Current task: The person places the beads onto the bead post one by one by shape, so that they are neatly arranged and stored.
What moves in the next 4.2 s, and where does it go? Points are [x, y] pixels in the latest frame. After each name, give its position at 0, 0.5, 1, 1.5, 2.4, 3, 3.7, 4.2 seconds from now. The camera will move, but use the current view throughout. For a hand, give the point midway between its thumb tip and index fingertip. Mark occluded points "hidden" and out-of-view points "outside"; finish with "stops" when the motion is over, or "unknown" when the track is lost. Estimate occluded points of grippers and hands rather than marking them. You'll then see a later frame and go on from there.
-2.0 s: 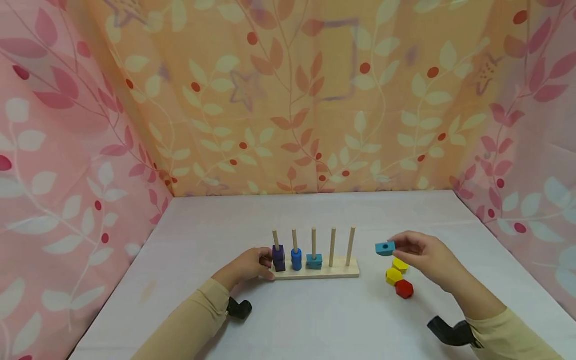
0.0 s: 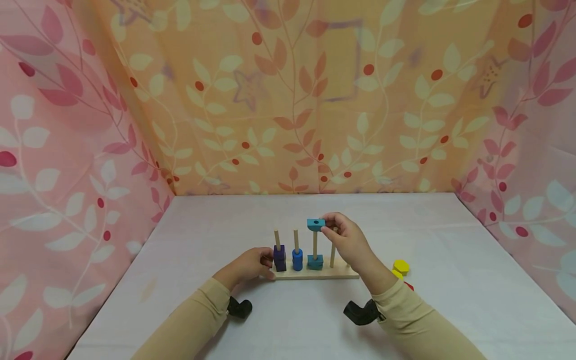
teal wooden bead: [316, 224] [315, 230] [314, 237] [314, 254] stops
right hand: [319, 225] [319, 231] [319, 239] [319, 255] [325, 254] [361, 256] [409, 287] [405, 296]

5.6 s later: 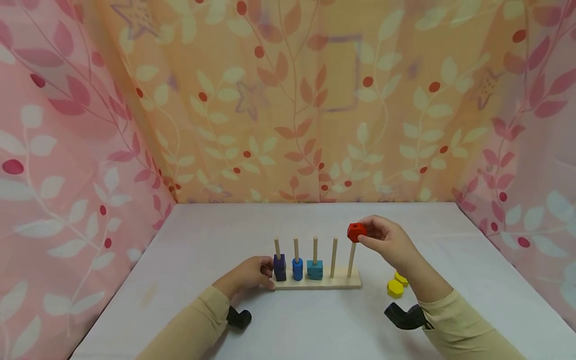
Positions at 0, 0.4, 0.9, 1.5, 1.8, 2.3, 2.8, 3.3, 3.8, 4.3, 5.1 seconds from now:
red hexagonal bead: [356, 232] [339, 227] [335, 229] [336, 237] [334, 244] [333, 262] [332, 269] stops
yellow hexagonal bead: [401, 279] [401, 279] [401, 279] [401, 279] [401, 279] [401, 279] [401, 279] [401, 279] [401, 279] [405, 277] [390, 247]
right hand: [355, 233] [339, 230] [336, 230] [337, 242] [336, 247] [335, 265] [335, 272] [355, 259] [400, 270] [404, 279] [392, 249]

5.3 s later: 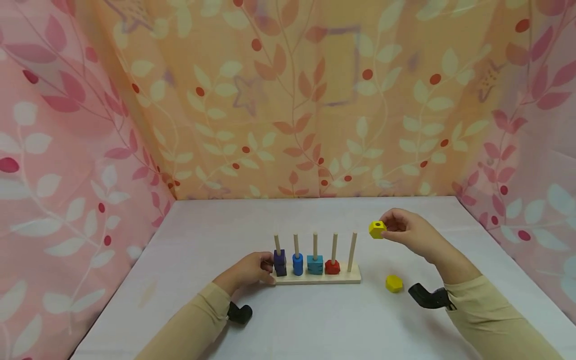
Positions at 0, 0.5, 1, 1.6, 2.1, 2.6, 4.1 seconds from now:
yellow hexagonal bead: [377, 229] [345, 222] [335, 229] [334, 244] [332, 258] stops
right hand: [379, 231] [347, 223] [336, 229] [337, 246] [336, 259] [337, 259] [394, 288]

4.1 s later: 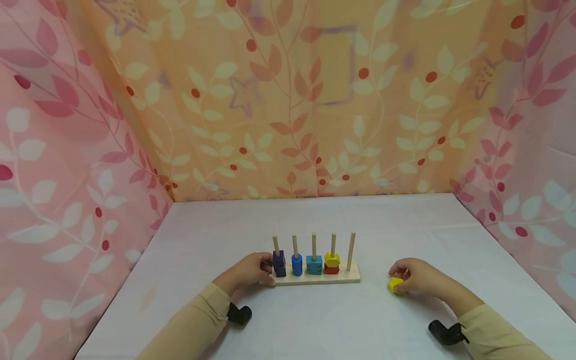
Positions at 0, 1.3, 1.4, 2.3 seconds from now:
yellow hexagonal bead: [396, 286] [363, 223] [354, 223] [334, 234]
right hand: [393, 286] [362, 225] [355, 224] [334, 235]

